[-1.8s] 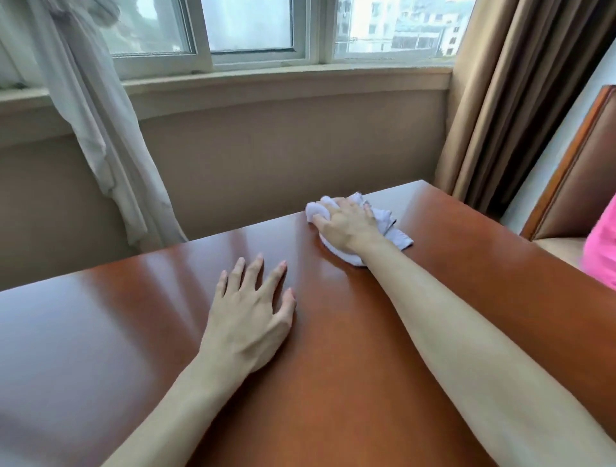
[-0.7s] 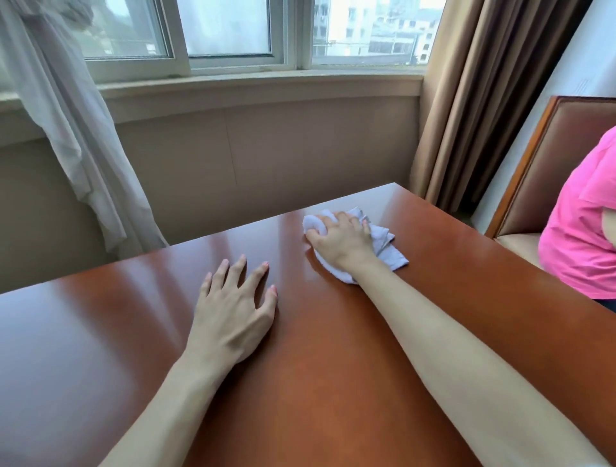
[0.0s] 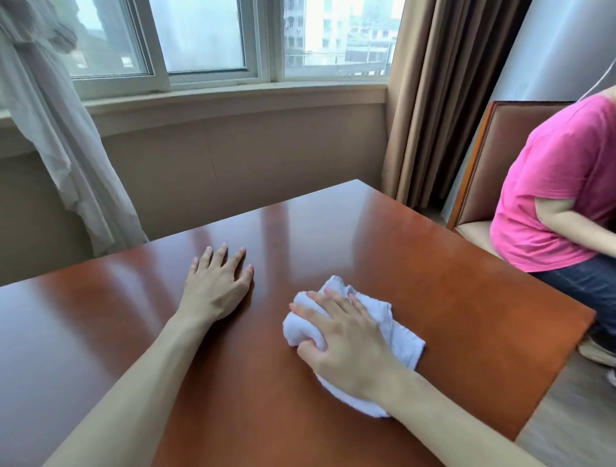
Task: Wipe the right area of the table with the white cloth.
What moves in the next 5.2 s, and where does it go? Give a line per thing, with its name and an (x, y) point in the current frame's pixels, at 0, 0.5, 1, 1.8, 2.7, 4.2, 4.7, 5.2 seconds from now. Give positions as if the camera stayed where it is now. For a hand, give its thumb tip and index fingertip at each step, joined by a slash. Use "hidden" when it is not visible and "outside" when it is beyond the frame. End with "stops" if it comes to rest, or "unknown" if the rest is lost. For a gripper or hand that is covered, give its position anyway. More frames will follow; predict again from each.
white cloth: (353, 342) (310, 211) (378, 345) (336, 218) (339, 201) (356, 219) (388, 276) (365, 194)
left hand: (248, 268)/(240, 248) (248, 261)/(242, 243) (262, 260)/(245, 252) (287, 260)/(276, 238) (286, 261)/(276, 239) (298, 246)/(285, 227) (295, 251)/(284, 233) (297, 245)/(288, 228)
right hand: (309, 340)/(293, 307) (278, 205)/(284, 205) (337, 350)/(313, 309) (306, 211)/(306, 211) (314, 195)/(316, 201) (324, 209)/(326, 206) (351, 266)/(342, 250) (342, 183)/(346, 191)

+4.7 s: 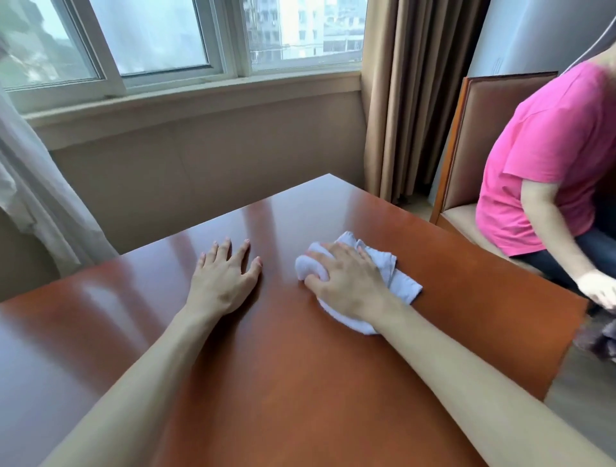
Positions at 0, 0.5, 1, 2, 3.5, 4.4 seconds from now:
white cloth: (357, 280) (337, 188) (367, 301) (422, 229) (410, 231) (462, 261)
left hand: (256, 260)/(245, 240) (256, 254)/(249, 234) (295, 250)/(290, 231) (304, 259)/(298, 235) (303, 260)/(299, 237) (338, 285)/(329, 257)
right hand: (313, 273)/(308, 255) (310, 179)/(318, 187) (320, 301)/(310, 274) (387, 213)/(389, 216) (376, 216)/(376, 216) (420, 249)/(414, 237)

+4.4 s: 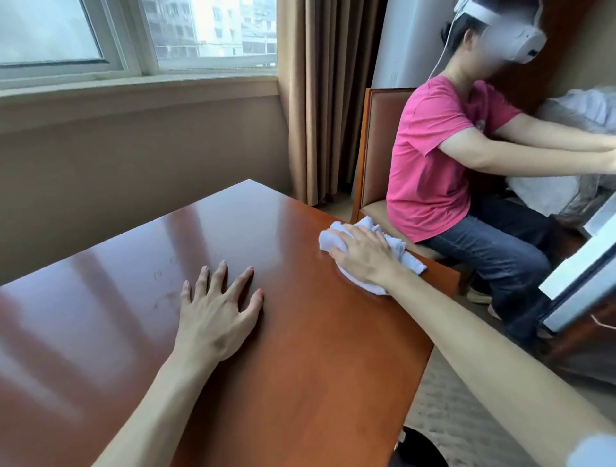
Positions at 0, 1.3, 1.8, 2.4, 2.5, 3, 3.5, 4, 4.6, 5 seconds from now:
white cloth: (370, 254) (371, 342) (324, 236) (219, 203) (240, 195) (318, 275) (304, 231) (379, 249) (314, 266) (220, 238)
left hand: (259, 291)/(250, 264) (258, 293)/(249, 268) (254, 286)/(246, 262) (223, 260)/(216, 235) (222, 260)/(215, 235) (223, 264)/(214, 245) (216, 263)/(215, 246) (224, 264)/(215, 247) (185, 285)/(179, 266) (163, 290)/(153, 266)
right hand: (334, 247)/(330, 236) (330, 345)/(308, 310) (288, 228)/(291, 226) (189, 202)/(197, 211) (212, 191)/(219, 199) (283, 276)/(269, 259) (270, 227)/(265, 218) (348, 241)/(343, 232) (267, 272)/(267, 255) (177, 243)/(181, 234)

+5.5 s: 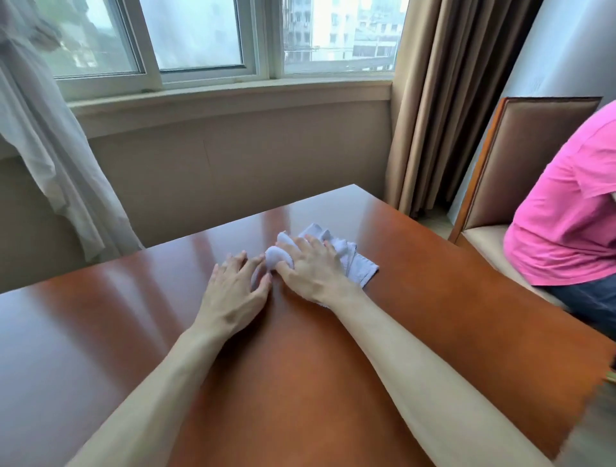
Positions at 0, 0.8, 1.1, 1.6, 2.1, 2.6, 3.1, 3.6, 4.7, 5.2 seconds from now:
white cloth: (321, 259) (518, 388) (482, 334) (453, 256) (554, 328) (437, 244) (463, 421) (355, 418) (368, 281) (243, 369)
left hand: (267, 276)/(262, 255) (327, 404)/(326, 354) (380, 327)/(375, 291) (391, 306)/(379, 274) (388, 307)/(380, 277) (391, 307)/(381, 276) (367, 383)/(359, 343) outside (193, 405)/(185, 356) (146, 404)/(147, 363)
right hand: (282, 260)/(279, 241) (458, 360)/(457, 328) (428, 315)/(421, 285) (422, 243)/(416, 232) (515, 307)/(500, 286) (403, 233)/(401, 228) (399, 443)/(374, 380) (287, 433)/(291, 394) (324, 268)/(328, 249) (169, 402)/(180, 361)

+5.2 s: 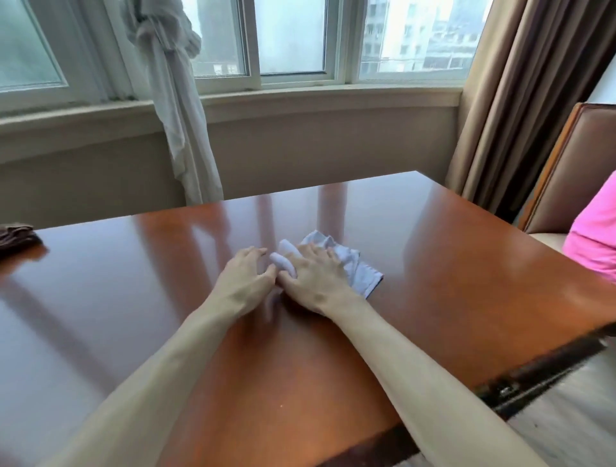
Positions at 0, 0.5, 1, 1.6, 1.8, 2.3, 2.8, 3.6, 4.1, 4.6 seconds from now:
white cloth: (327, 264) (368, 349) (420, 368) (344, 269) (349, 232) (266, 229) (202, 221) (144, 331) (141, 253) (92, 261)
left hand: (271, 266)/(267, 250) (205, 412)/(212, 360) (321, 347)/(320, 308) (272, 261)/(265, 237) (269, 255)/(262, 234) (238, 244)/(239, 253) (130, 268)/(127, 251) (77, 307)/(80, 283) (27, 310)/(28, 288) outside
right hand: (284, 269)/(285, 255) (301, 346)/(312, 304) (365, 361)/(356, 313) (307, 274)/(302, 252) (313, 225)/(314, 215) (230, 231)/(230, 220) (163, 226)/(168, 222) (78, 377)/(73, 335) (93, 262)/(100, 252) (31, 286)/(36, 266)

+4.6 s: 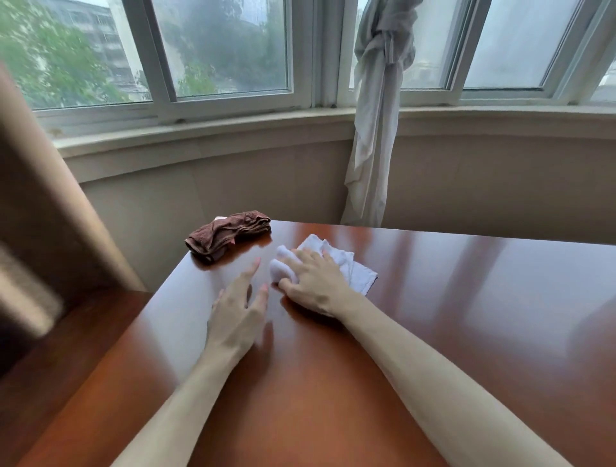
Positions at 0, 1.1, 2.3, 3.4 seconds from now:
white cloth: (323, 269) (255, 353) (305, 234) (300, 243)
left hand: (263, 285)/(260, 258) (248, 367)/(250, 328) (299, 247)/(295, 234) (284, 249)/(286, 235)
right hand: (282, 280)/(280, 258) (273, 370)/(270, 336) (302, 245)/(304, 235) (299, 249)/(301, 238)

